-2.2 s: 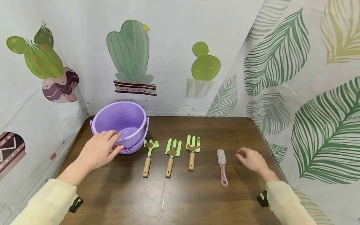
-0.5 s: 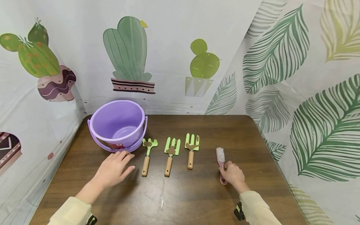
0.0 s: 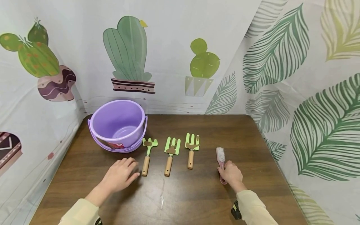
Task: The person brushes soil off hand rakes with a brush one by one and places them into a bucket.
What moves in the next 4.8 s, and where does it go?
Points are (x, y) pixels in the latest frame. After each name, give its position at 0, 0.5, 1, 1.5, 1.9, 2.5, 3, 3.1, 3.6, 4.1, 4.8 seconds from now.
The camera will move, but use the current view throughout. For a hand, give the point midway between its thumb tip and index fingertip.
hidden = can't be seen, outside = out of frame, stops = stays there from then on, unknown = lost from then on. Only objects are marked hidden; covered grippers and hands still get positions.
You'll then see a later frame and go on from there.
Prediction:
left hand: (138, 169) (140, 173) (142, 174) (143, 175) (144, 175) (144, 175) (147, 170) (147, 169) (150, 164) (150, 162) (151, 161)

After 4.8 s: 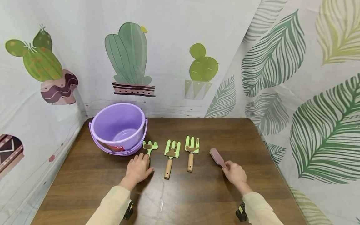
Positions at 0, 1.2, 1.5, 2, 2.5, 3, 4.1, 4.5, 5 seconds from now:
pink scrub brush: (222, 163) (225, 160) (225, 160) (225, 159) (225, 158) (225, 157) (221, 154) (217, 152) (211, 150)
left hand: (151, 163) (145, 165) (144, 164) (142, 164) (141, 164) (140, 163) (144, 165) (145, 165) (147, 167)
right hand: (226, 167) (229, 164) (228, 163) (229, 162) (229, 162) (229, 160) (225, 158) (221, 155) (216, 153)

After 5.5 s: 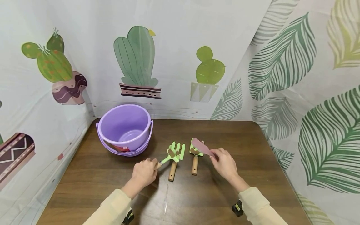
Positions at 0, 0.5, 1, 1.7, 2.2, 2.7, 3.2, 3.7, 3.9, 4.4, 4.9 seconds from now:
pink scrub brush: (208, 151) (201, 150) (196, 149) (191, 151) (191, 152) (190, 153) (189, 152) (188, 154) (188, 155) stops
green hand rake with wooden handle: (161, 162) (166, 163) (172, 163) (175, 162) (177, 161) (177, 161) (177, 160) (176, 160) stops
left hand: (155, 170) (160, 170) (167, 170) (171, 168) (173, 167) (173, 166) (172, 166) (171, 166) (170, 167) (168, 163) (170, 164)
right hand: (212, 155) (205, 154) (201, 154) (197, 155) (196, 157) (195, 157) (196, 157) (194, 160) (195, 160) stops

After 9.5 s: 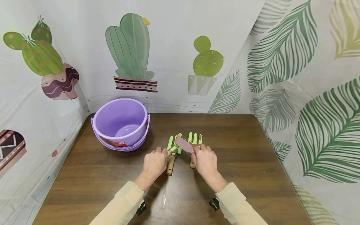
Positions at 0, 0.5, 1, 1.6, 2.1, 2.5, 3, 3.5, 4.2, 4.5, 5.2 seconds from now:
right hand: (196, 153) (195, 153) (193, 149) (195, 153) (195, 151) (192, 147) (193, 152) (195, 155) (192, 147) (190, 147) (194, 154)

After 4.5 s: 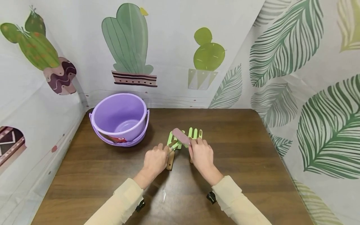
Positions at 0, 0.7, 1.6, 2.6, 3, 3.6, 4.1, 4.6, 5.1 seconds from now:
pink scrub brush: (186, 141) (188, 146) (190, 147) (188, 144) (188, 146) (190, 150) (191, 150) (188, 147) (190, 151)
right hand: (191, 143) (195, 151) (196, 151) (193, 149) (194, 151) (196, 155) (196, 155) (194, 151) (196, 155)

